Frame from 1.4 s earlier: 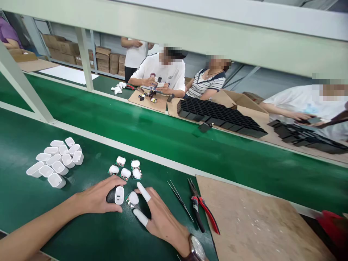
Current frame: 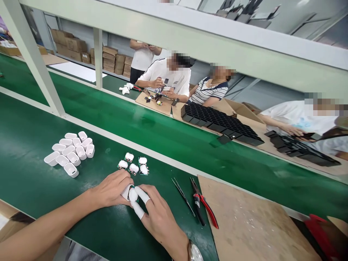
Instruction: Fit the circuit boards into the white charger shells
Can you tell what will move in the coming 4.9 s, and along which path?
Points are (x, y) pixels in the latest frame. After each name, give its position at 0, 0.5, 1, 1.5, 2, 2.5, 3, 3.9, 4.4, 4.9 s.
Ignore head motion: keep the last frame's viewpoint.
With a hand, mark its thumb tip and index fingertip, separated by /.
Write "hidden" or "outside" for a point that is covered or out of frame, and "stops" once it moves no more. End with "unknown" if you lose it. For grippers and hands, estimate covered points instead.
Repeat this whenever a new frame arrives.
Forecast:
white charger shell: (127, 192) (128, 193) (128, 196) (128, 196) (130, 193) (135, 198) (141, 196) (135, 190) (136, 189) (142, 189)
metal tweezers: (183, 196) (183, 196) (183, 196) (183, 196) (183, 196) (183, 196) (158, 198) (138, 198) (139, 194) (150, 193)
left hand: (137, 203)/(133, 186) (133, 203)/(133, 191) (134, 215)/(129, 194) (133, 206)/(131, 196) (131, 200)/(131, 197) (129, 201)/(136, 185) (130, 193)/(134, 183) (131, 195)/(134, 184) (131, 195)/(133, 189) (130, 194)/(136, 189)
right hand: (139, 201)/(134, 191) (134, 204)/(130, 195) (130, 204)/(125, 195) (132, 201)/(128, 192) (133, 198)/(128, 191) (169, 189)/(169, 178) (168, 205)/(159, 196) (155, 213)/(147, 216) (153, 207)/(144, 208) (162, 198)/(153, 194)

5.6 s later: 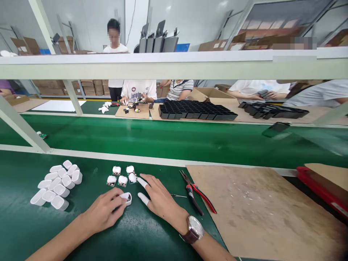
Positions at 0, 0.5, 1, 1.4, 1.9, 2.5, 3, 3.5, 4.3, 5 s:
white charger shell: (126, 198) (112, 139) (107, 148) stops
white charger shell: (77, 177) (76, 178) (74, 178) (107, 193) (117, 203) (117, 207) (114, 206) (116, 204) (114, 202) (112, 203)
circuit board with white cap: (132, 178) (132, 186) (130, 192) (129, 195) (124, 200) (124, 207) (122, 207) (122, 204) (122, 203) (120, 205)
left hand: (123, 202)/(126, 204) (111, 145)/(108, 136) (75, 183)/(73, 177) (107, 198)/(107, 200) (124, 215)/(121, 187) (127, 217)/(124, 198) (125, 213)/(124, 198) (125, 211)/(124, 197) (125, 211)/(124, 197) (121, 212)/(125, 199)
right hand: (143, 191)/(138, 180) (138, 194)/(133, 185) (136, 199)/(129, 192) (135, 201)/(127, 192) (133, 205)/(126, 196) (134, 213)/(126, 204) (133, 212)/(123, 206) (133, 211)/(127, 211) (134, 209)/(128, 213) (122, 214)/(116, 209)

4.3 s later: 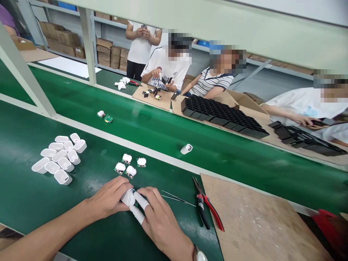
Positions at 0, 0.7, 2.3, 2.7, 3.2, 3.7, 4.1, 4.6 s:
white charger shell: (127, 197) (125, 201) (144, 200) (151, 148) (161, 138) stops
white charger shell: (63, 178) (63, 178) (63, 178) (63, 178) (63, 178) (60, 173) (112, 186) (129, 187)
circuit board with white cap: (132, 196) (127, 197) (136, 195) (129, 142) hidden hidden hidden hidden
circuit board with white cap: (108, 119) (108, 119) (146, 173) (151, 179) (154, 178) (153, 188) (154, 196) (155, 197)
circuit board with white cap: (101, 114) (101, 114) (142, 160) stops
metal tweezers: (178, 199) (178, 199) hidden (170, 194) (189, 196) stops
left hand: (131, 204)/(133, 190) (127, 203)/(134, 191) (130, 198)/(133, 201) (128, 146)/(130, 141) (116, 131)/(112, 116) (60, 181)/(64, 174) (114, 194)/(116, 191) (132, 206)/(137, 182)
right hand: (144, 207)/(138, 210) (129, 208)/(124, 201) (137, 178)/(138, 165) (186, 205)/(175, 194) (157, 183)/(153, 175) (157, 195)/(152, 182) (153, 201)/(155, 183) (160, 206)/(154, 191)

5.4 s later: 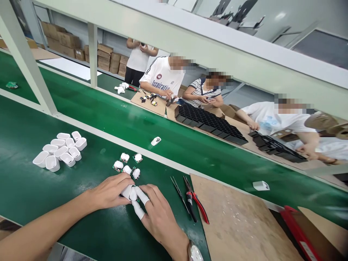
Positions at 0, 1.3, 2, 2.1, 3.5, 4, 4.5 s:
white charger shell: (127, 191) (131, 190) (131, 188) (132, 187) (160, 174) (153, 123) (153, 123)
circuit board with white cap: (133, 194) (135, 191) (131, 189) (131, 190) (144, 169) hidden hidden
circuit board with white cap: (138, 157) (138, 157) (138, 157) (138, 157) (140, 156) (158, 168) (145, 159)
circuit board with white cap: (136, 173) (136, 173) (136, 173) (136, 173) hidden (137, 172) (141, 165)
circuit board with white cap: hidden (85, 112) (85, 112) (85, 112) (85, 112) (110, 131) (122, 140)
left hand: (129, 198)/(134, 187) (131, 198)/(134, 188) (125, 196)/(133, 187) (126, 195)/(134, 186) (139, 170)/(140, 171) (117, 126)/(114, 121) (114, 143)/(117, 142)
right hand: (141, 202)/(135, 194) (145, 202)/(141, 206) (134, 198)/(129, 190) (133, 198)/(129, 188) (147, 164)/(139, 155) (141, 180)/(141, 169) (146, 170)/(141, 164)

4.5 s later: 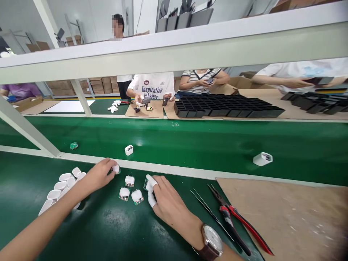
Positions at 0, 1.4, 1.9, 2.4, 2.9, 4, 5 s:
white charger shell: (71, 203) (71, 203) (71, 203) (70, 203) (132, 227) (134, 223) (137, 228)
circuit board with white cap: (148, 181) (130, 181) stops
circuit board with white cap: (149, 188) (143, 195) (144, 197) (151, 201) (152, 208) (136, 235) (137, 231)
circuit board with white cap: (116, 168) (113, 177) stops
circuit board with white cap: (73, 146) (107, 187) stops
left hand: (113, 170)/(116, 168) (110, 178)/(110, 174) (76, 207)/(73, 201) (74, 208)/(68, 207) (131, 238)/(136, 227) (139, 241)/(136, 207) (138, 233)/(140, 214)
right hand: (155, 193)/(148, 187) (148, 198)/(144, 191) (153, 204)/(144, 199) (165, 208)/(153, 201) (162, 212)/(152, 198) (151, 240)/(142, 227) (155, 241)/(145, 238)

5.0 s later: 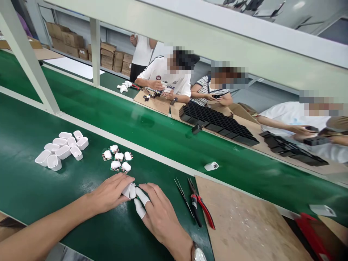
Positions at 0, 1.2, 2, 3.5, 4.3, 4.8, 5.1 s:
white charger shell: (129, 191) (131, 189) (116, 119) (162, 142) stops
white charger shell: (77, 153) (77, 153) hidden (73, 149) (130, 186) (123, 193) (128, 193)
circuit board with white cap: (128, 156) (128, 156) (128, 156) (146, 177) (154, 193) (144, 190) (137, 196)
left hand: (129, 195)/(135, 182) (128, 201)/(134, 181) (118, 124)/(117, 124) (76, 157)/(75, 153) (130, 200)/(136, 177) (122, 209)/(136, 186) (132, 205)/(136, 187)
right hand: (144, 202)/(137, 198) (139, 191)/(135, 182) (140, 167)/(133, 156) (154, 186)/(146, 177) (157, 199)/(155, 186) (147, 196)/(147, 181) (142, 204)/(143, 188)

